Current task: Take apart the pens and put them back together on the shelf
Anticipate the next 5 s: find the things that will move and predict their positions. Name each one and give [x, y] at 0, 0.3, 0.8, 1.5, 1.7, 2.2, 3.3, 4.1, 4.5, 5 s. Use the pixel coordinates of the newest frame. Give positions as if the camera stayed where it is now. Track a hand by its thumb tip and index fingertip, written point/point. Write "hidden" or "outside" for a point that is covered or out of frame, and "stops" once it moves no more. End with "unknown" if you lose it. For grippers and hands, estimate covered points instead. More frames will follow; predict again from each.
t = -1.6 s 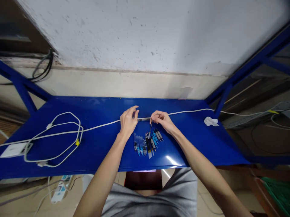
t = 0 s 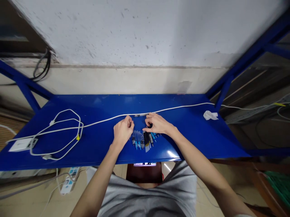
clear pen with grey grip: [137, 115] [137, 115] [140, 115] [147, 107] [144, 108] [142, 110] [141, 108] [140, 109] [140, 108] [140, 106]
left hand: [132, 122]/[132, 123] [133, 121]/[132, 124] [134, 121]/[132, 127] [147, 109]/[148, 108] [144, 109]/[144, 111] [141, 111]/[142, 113] [138, 110]/[141, 113] [140, 111]/[140, 114] [144, 110]/[142, 112] [141, 107]/[143, 108]
right hand: [143, 131]/[150, 128] [142, 132]/[150, 127] [149, 115]/[149, 113] [152, 107]/[150, 108] [149, 109]/[147, 111] [147, 110]/[146, 110] [144, 109]/[144, 109] [144, 112]/[144, 111] [153, 108]/[149, 111] [150, 107]/[148, 108]

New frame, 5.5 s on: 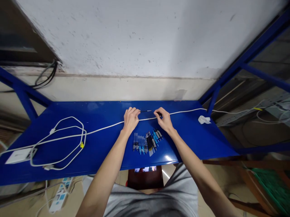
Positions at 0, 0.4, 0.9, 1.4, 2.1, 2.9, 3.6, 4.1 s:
clear pen with grey grip: [140, 112] [139, 112] [139, 112] [139, 112] [139, 110] [136, 125] [130, 128] hidden
thin black pen refill: [146, 111] [146, 112] [146, 111] [145, 111] [145, 108] [151, 116] [153, 128] [154, 130]
left hand: [139, 112]/[141, 113] [138, 112]/[141, 114] [139, 112]/[141, 114] [139, 112]/[141, 114] [139, 111]/[140, 111] [140, 122]/[140, 120] [134, 126]/[132, 130] [136, 109]/[135, 116]
right hand: [155, 112]/[154, 115] [146, 131]/[145, 134] [146, 133]/[143, 136] [145, 137]/[143, 139] [160, 122]/[158, 119] [155, 112]/[154, 109] [151, 123]/[150, 120] [151, 124]/[151, 122]

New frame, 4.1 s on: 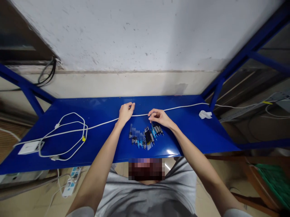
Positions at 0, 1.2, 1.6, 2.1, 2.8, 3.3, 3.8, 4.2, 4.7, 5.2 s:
clear pen with grey grip: hidden hidden hidden hidden hidden hidden hidden hidden [126, 124] [128, 134]
thin black pen refill: [151, 125] [148, 128] [148, 130] [149, 130] hidden hidden hidden hidden hidden hidden
left hand: [135, 104]/[134, 111] [134, 106]/[133, 112] [134, 106]/[133, 113] [133, 106]/[131, 114] [130, 107]/[129, 114] [130, 106]/[129, 114] [131, 106]/[129, 114] [131, 106]/[129, 114] [130, 122]/[128, 125] [130, 124]/[128, 127]
right hand: [148, 119]/[149, 117] [144, 124]/[146, 121] [144, 128]/[147, 125] [145, 125]/[148, 123] [148, 155]/[144, 130] [147, 151]/[147, 141] [148, 124]/[149, 122] [157, 109]/[156, 110] stops

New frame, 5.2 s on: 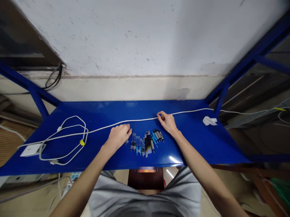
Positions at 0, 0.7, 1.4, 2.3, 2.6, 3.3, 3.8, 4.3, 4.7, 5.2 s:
clear pen with grey grip: [127, 140] [128, 120] [134, 115] [135, 113] [135, 114] [140, 117] stops
thin black pen refill: hidden hidden [148, 140] [150, 117] [150, 114] [153, 115] [149, 114] [146, 116] stops
left hand: [130, 129]/[128, 132] [129, 120]/[128, 122] [137, 113]/[137, 114] [136, 112]/[139, 108] [135, 116]/[141, 114] [141, 117]/[144, 117] [143, 118]/[146, 119] [144, 118]/[145, 118] stops
right hand: [158, 115]/[157, 116] [158, 115]/[157, 116] [148, 158]/[144, 129] [145, 131]/[148, 106] [145, 122]/[151, 112] [148, 119]/[154, 114] [154, 112]/[151, 113] [150, 114]/[150, 115] [148, 115]/[148, 113] [149, 114]/[150, 116]

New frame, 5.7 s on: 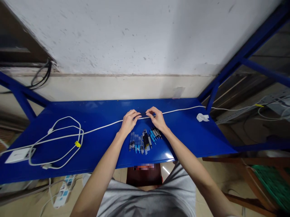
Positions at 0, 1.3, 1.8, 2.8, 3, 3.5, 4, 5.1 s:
right hand: [146, 113]/[146, 114] [145, 113]/[146, 116] [144, 114]/[145, 117] [142, 139]/[142, 135] [142, 139]/[142, 137] [142, 137]/[141, 136] [141, 135]/[142, 134] [146, 117]/[145, 115]

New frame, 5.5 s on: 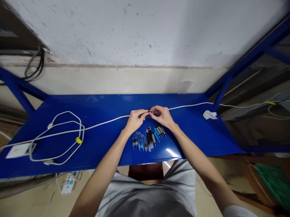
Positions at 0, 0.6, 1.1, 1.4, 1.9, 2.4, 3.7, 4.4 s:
clear pen with grey grip: [146, 113] [147, 111] [147, 111] [148, 111] [148, 112] [149, 114] [152, 112] [153, 111]
right hand: [150, 113]/[150, 112] [153, 110]/[154, 110] [153, 109]/[152, 110] [153, 110]/[153, 109] [150, 112]/[153, 112] [150, 113]/[152, 119] [157, 104]/[151, 108] [153, 112]/[152, 108]

